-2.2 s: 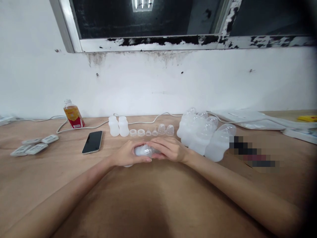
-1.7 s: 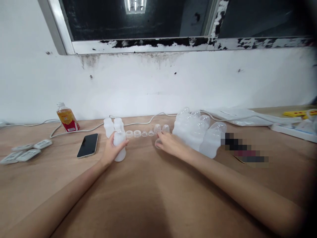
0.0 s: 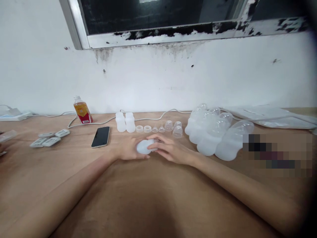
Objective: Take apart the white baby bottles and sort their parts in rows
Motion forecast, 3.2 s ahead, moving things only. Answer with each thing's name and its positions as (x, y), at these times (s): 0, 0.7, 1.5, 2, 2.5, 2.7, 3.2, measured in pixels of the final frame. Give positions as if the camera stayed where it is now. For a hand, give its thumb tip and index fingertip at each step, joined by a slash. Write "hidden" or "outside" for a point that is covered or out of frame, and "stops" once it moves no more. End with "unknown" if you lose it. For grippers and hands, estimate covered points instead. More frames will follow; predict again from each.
white baby bottle body: (143, 147) (136, 137) (119, 128) stops
white screw ring: (152, 144) (157, 134) (160, 146) (153, 144) (153, 139) (149, 139) (148, 136)
clear silicone nipple: (156, 131) (163, 133) (161, 142) (154, 142) (157, 138) (158, 135) (156, 134)
left hand: (150, 157)/(149, 144) (141, 143)/(137, 132) (124, 130)/(111, 121) (158, 148)/(157, 138) (156, 144)/(154, 136) (151, 142)/(150, 136) (147, 141)/(148, 136)
right hand: (156, 154)/(150, 148) (163, 137)/(159, 132) (161, 143)/(161, 142) (155, 141)/(154, 143) (159, 134)/(158, 137) (159, 133)/(158, 135) (158, 137)/(158, 130)

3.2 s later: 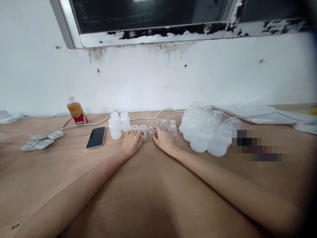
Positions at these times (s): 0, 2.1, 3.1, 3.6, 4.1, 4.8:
white baby bottle body: (200, 140) (145, 144) (132, 139) (144, 145) (141, 140) (131, 135)
clear dome bottle cap: (215, 118) (155, 139) (166, 132) (168, 130) stops
white screw ring: hidden hidden (142, 133) (148, 142) (145, 138) (155, 136)
clear silicone nipple: hidden hidden (145, 133) hidden hidden (157, 135)
left hand: (143, 140)/(143, 135) (155, 148)/(151, 137) (145, 137)/(141, 132) (153, 152)/(147, 136) (148, 148)/(144, 135) (142, 137)/(136, 128)
right hand: (153, 136)/(153, 129) (153, 144)/(152, 144) (166, 133)/(162, 128) (145, 141)/(146, 145) (147, 147)/(141, 137) (156, 142)/(151, 134)

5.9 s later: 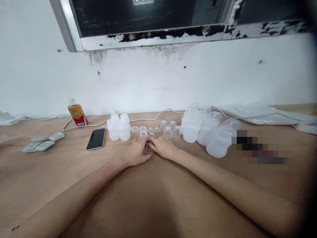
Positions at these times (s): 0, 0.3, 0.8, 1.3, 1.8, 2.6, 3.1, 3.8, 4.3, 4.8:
white baby bottle body: (191, 131) (191, 131) (191, 131) (191, 131) (191, 131) (191, 131) (158, 154) (142, 151) (122, 150) (130, 149)
clear dome bottle cap: (200, 115) (200, 115) (200, 115) (200, 115) (200, 115) (199, 114) (179, 137) (153, 147) (171, 131) (171, 137)
white screw ring: (150, 148) (148, 147) (136, 139) (135, 136) stops
white screw ring: hidden hidden hidden hidden hidden hidden (172, 143) (148, 149) (131, 140) (129, 138)
clear silicone nipple: (150, 145) (150, 144) (158, 137) stops
clear silicone nipple: hidden hidden hidden hidden hidden hidden hidden hidden (134, 139) (128, 134)
left hand: (150, 153)/(151, 143) (151, 151)/(149, 142) (133, 141)/(137, 138) (134, 140)/(138, 137) (135, 140)/(138, 138) (136, 141)/(139, 136) (148, 134)/(147, 131) (153, 153)/(150, 142) (142, 145)/(137, 132) (139, 148)/(133, 137)
right hand: (147, 144)/(149, 143) (150, 143)/(148, 145) (158, 137)/(160, 132) (160, 136)/(160, 127) (162, 137)/(160, 127) (187, 119)/(194, 118) (175, 142)/(178, 142) (153, 154)/(150, 151) (169, 140)/(166, 129) (169, 140)/(170, 134)

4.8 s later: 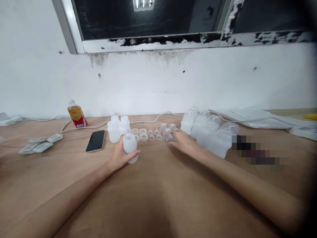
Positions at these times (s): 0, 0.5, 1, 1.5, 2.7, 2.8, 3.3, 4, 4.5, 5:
white baby bottle body: (131, 151) (144, 155) (139, 153) (139, 152) (111, 141) stops
white baby bottle body: (187, 126) (187, 126) (187, 126) (187, 126) (187, 126) (187, 126) (187, 126) (187, 126) (186, 122) (186, 119)
clear dome bottle cap: (193, 113) (193, 113) (193, 113) (193, 113) (193, 113) (193, 113) (193, 113) (193, 113) (193, 109) (194, 104)
white screw ring: (129, 140) (153, 152) (148, 148) (151, 145) (150, 154) (149, 151) (147, 149) (146, 145) stops
clear silicone nipple: (129, 136) (158, 149) (157, 146) (156, 143) (152, 150) (150, 148) (155, 141) (155, 143) stops
left hand: (139, 150)/(133, 139) (150, 162)/(147, 147) (147, 161)/(142, 148) (145, 160)/(140, 147) (132, 158)/(129, 149) (147, 164)/(143, 150) (149, 153)/(146, 147) (144, 151)/(145, 144) (143, 150)/(144, 142) (144, 148)/(146, 138)
right hand: (169, 143)/(170, 136) (151, 146)/(151, 152) (157, 158)/(147, 153) (157, 143)/(154, 143) (149, 153)/(152, 149) (148, 152)/(150, 148) (153, 142)/(152, 139) (155, 144)/(154, 139) (176, 119)/(177, 110) (184, 109)/(188, 101)

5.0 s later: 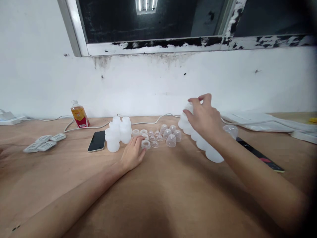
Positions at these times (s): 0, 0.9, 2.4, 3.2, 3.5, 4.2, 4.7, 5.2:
white baby bottle body: (186, 121) (145, 157) (140, 156) (139, 158) (138, 157) (130, 167) (138, 161) (136, 163)
clear dome bottle cap: (194, 106) (156, 152) (180, 142) stops
white screw ring: hidden (151, 154) (150, 155) (149, 157) (150, 154) (147, 162) stops
left hand: (145, 148)/(146, 139) (157, 159)/(154, 147) (154, 163)/(149, 148) (156, 172)/(154, 142) (156, 170)/(154, 141) (148, 176)/(156, 158) (154, 176)/(153, 148) (153, 176)/(155, 148)
right hand: (184, 111)/(188, 103) (155, 158)/(153, 153) (149, 152)/(151, 158) (151, 155)/(149, 153) (154, 151)/(152, 150) (152, 159)/(150, 156) (151, 161)/(151, 157) (151, 164)/(149, 157)

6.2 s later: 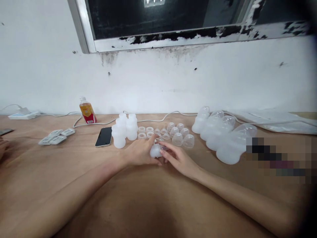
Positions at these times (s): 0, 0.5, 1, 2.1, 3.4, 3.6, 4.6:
white baby bottle body: (148, 152) (135, 162) (131, 140) (130, 138) stops
white screw ring: (158, 151) (166, 153) (160, 160) (162, 161) (142, 145) stops
clear silicone nipple: (162, 149) (169, 153) hidden (163, 156) (170, 144) stops
left hand: (161, 166)/(160, 139) (156, 174)/(158, 154) (137, 140)/(133, 131) (112, 115)/(110, 117) (145, 156)/(153, 147) (142, 151)/(147, 148) (145, 150)/(149, 147)
right hand: (160, 150)/(154, 144) (169, 164)/(164, 168) (158, 164)/(152, 155) (158, 157)/(163, 158) (168, 145)/(168, 141) (170, 146)/(170, 140) (170, 145)/(168, 146)

